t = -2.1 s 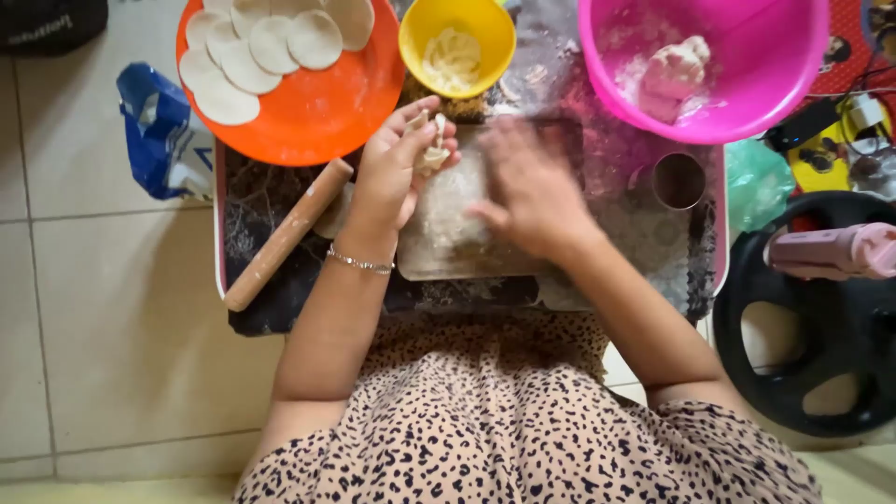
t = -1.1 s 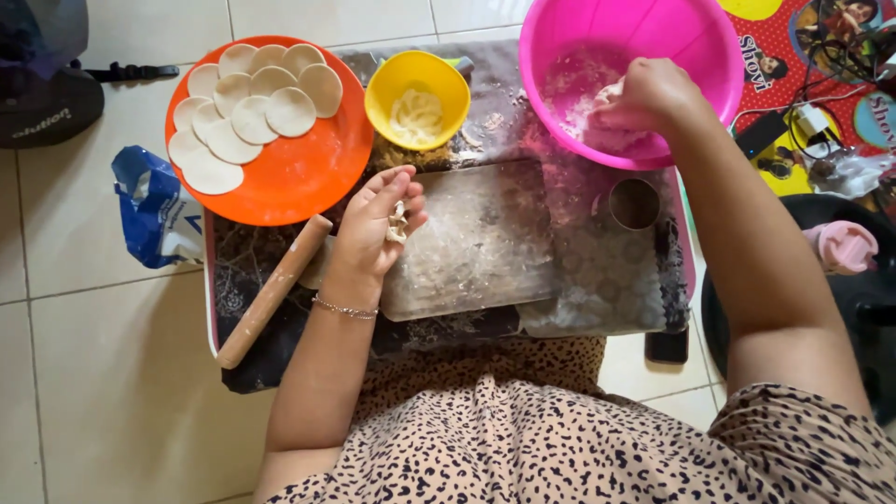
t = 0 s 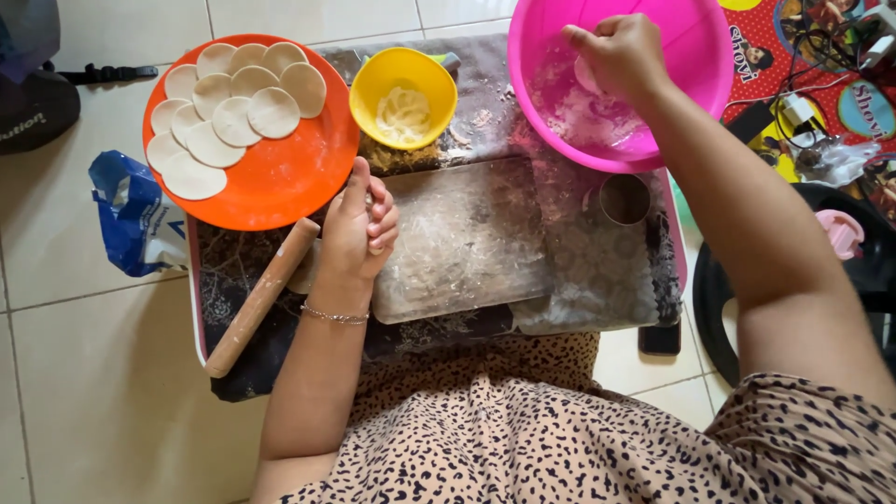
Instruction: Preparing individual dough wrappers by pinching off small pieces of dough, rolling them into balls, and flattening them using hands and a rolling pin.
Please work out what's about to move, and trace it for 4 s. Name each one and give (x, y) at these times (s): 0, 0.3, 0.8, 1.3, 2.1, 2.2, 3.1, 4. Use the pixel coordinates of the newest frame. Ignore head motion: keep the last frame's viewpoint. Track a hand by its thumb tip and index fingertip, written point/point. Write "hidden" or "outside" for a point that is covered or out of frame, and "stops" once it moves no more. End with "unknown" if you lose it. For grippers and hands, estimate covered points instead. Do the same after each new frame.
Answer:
large floury lump of dough: (592, 76) (591, 60) (589, 91) (585, 102) (561, 99) (556, 104) (567, 89) (575, 69)
left hand: (349, 165)/(374, 196) (349, 164)/(372, 193) (344, 165)/(369, 192) (343, 168)/(370, 195) (338, 166)/(366, 214) (338, 166)/(366, 213) (338, 163)/(366, 206) (337, 163)/(366, 205)
right hand: (570, 31)/(588, 65) (584, 5)/(590, 49) (577, 60)/(598, 89) (573, 104)/(603, 97) (566, 87)/(589, 103) (561, 91)/(585, 104) (573, 91)/(586, 82) (585, 58)/(597, 51)

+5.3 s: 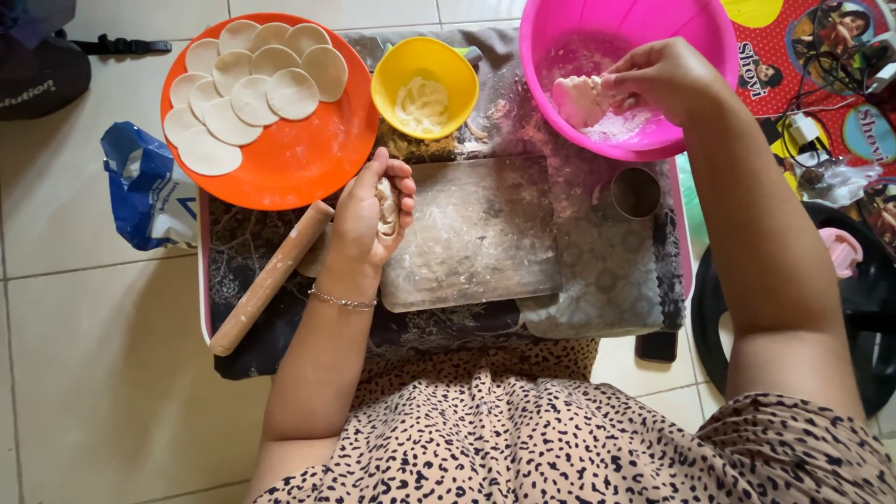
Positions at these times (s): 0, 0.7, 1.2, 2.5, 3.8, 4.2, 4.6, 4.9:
small piece of white dough: (386, 207) (387, 198) (426, 193) (425, 211) (412, 184) (418, 181) (422, 179) (429, 154)
left hand: (376, 152)/(398, 169) (369, 149)/(406, 151) (405, 145)/(442, 146) (381, 131)/(435, 184) (383, 129)/(421, 178) (363, 127)/(376, 179) (365, 127)/(443, 117) (393, 122)/(469, 123)
right hand: (608, 85)/(608, 81) (637, 33)/(632, 37) (435, 188)/(434, 172) (412, 207)/(410, 181) (426, 207)/(422, 165) (477, 139)/(473, 116) (457, 162)/(451, 128) (436, 162)/(432, 121)

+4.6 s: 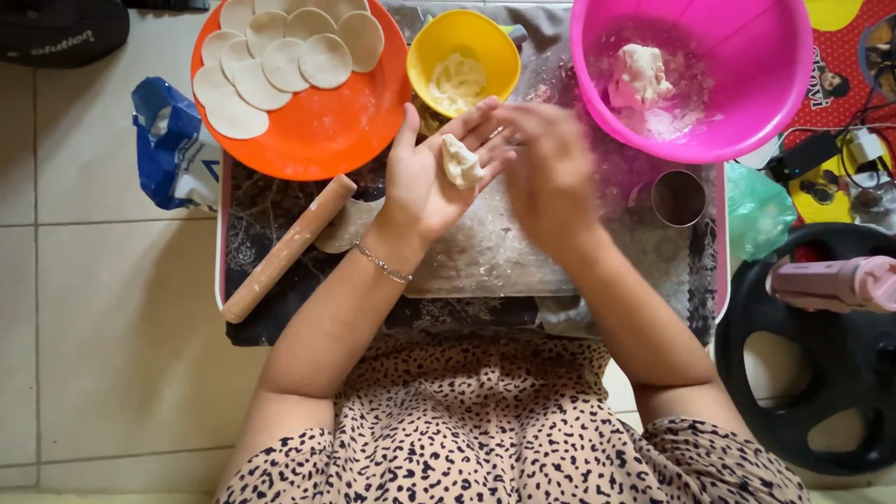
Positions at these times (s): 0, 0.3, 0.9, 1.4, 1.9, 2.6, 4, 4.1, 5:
small piece of white dough: (461, 161) (472, 136) (511, 149) (538, 158) hidden hidden hidden hidden hidden
left hand: (409, 102)/(490, 99) (438, 99)/(515, 107) (469, 138)/(483, 163) (461, 133)/(456, 114) (458, 132)/(456, 119) (450, 127)/(454, 120) (444, 126)/(452, 116) stops
right hand: (501, 145)/(501, 109) (478, 145)/(480, 102) (569, 105)/(554, 161) (531, 120)/(519, 142) (580, 85)/(550, 163) (575, 95)/(558, 163) (559, 88)/(543, 149) (576, 80)/(555, 151) (555, 97)/(543, 162)

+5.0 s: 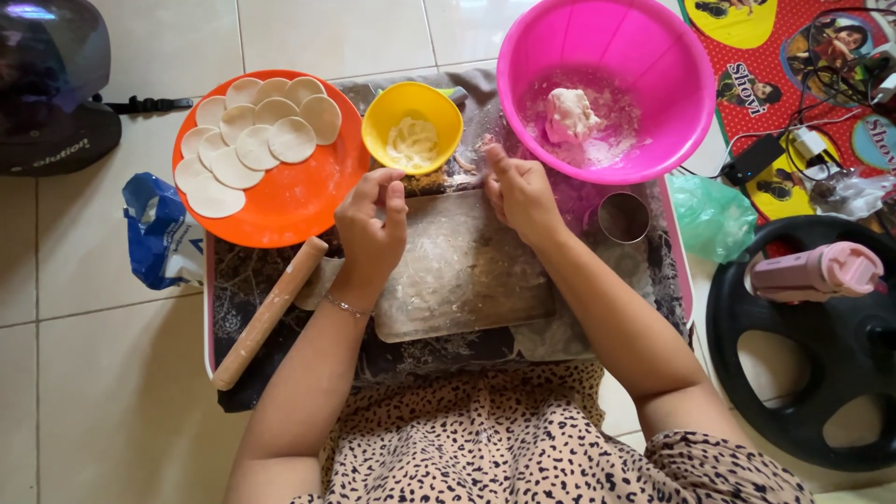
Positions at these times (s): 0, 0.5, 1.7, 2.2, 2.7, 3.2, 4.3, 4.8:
small piece of white dough: hidden (479, 200) (499, 186) (443, 211) (384, 212) hidden (418, 235) (423, 235)
left hand: (398, 184)/(404, 174) (398, 184)/(406, 175) (416, 190)/(414, 176) (446, 201)/(440, 187) (377, 173)/(388, 187) (353, 168)/(366, 210) (375, 177)/(444, 183) (393, 183)/(445, 172)
right hand: (501, 145)/(502, 203) (469, 189)/(469, 190) (509, 142)/(488, 194) (501, 168)/(472, 155) (613, 130)/(605, 117) (646, 80)/(637, 82) (424, 243)/(425, 222) (428, 242)/(433, 227)

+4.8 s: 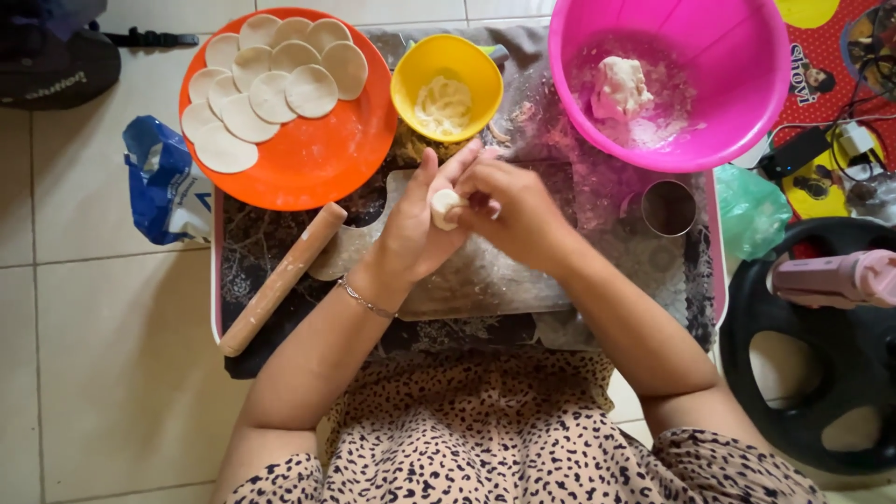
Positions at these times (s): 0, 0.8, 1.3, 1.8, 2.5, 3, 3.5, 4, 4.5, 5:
small piece of white dough: (447, 207) (438, 210) (421, 199) (417, 186) (477, 178) (502, 170) (526, 163) (530, 166) (535, 168) (539, 171)
left hand: (419, 147)/(473, 139) (430, 157)/(463, 193) (403, 136)/(427, 178) (395, 138)/(433, 168) (406, 145)/(441, 127) (429, 150)/(472, 160) stops
right hand: (452, 215)/(460, 200) (446, 225)/(439, 186) (458, 220)/(449, 181) (457, 180)/(457, 168) (467, 192)/(472, 160) (518, 138)/(513, 144) (541, 110)/(518, 170) (498, 149)/(498, 153) (567, 116)/(542, 188) (546, 112)/(524, 172)

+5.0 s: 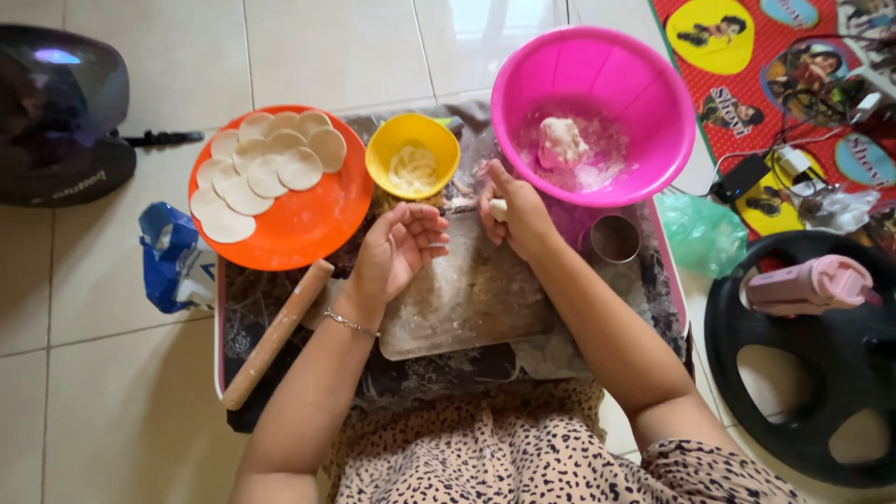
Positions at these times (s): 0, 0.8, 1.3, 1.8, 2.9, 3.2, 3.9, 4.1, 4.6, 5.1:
right hand: (496, 160)/(485, 212) (492, 175)/(484, 208) (486, 180)/(499, 225) (469, 200)/(466, 198) (464, 208)/(468, 204) (478, 183)/(466, 201) (515, 153)/(507, 215) (507, 157)/(477, 197) (497, 159)/(486, 214) (475, 183)/(467, 202)

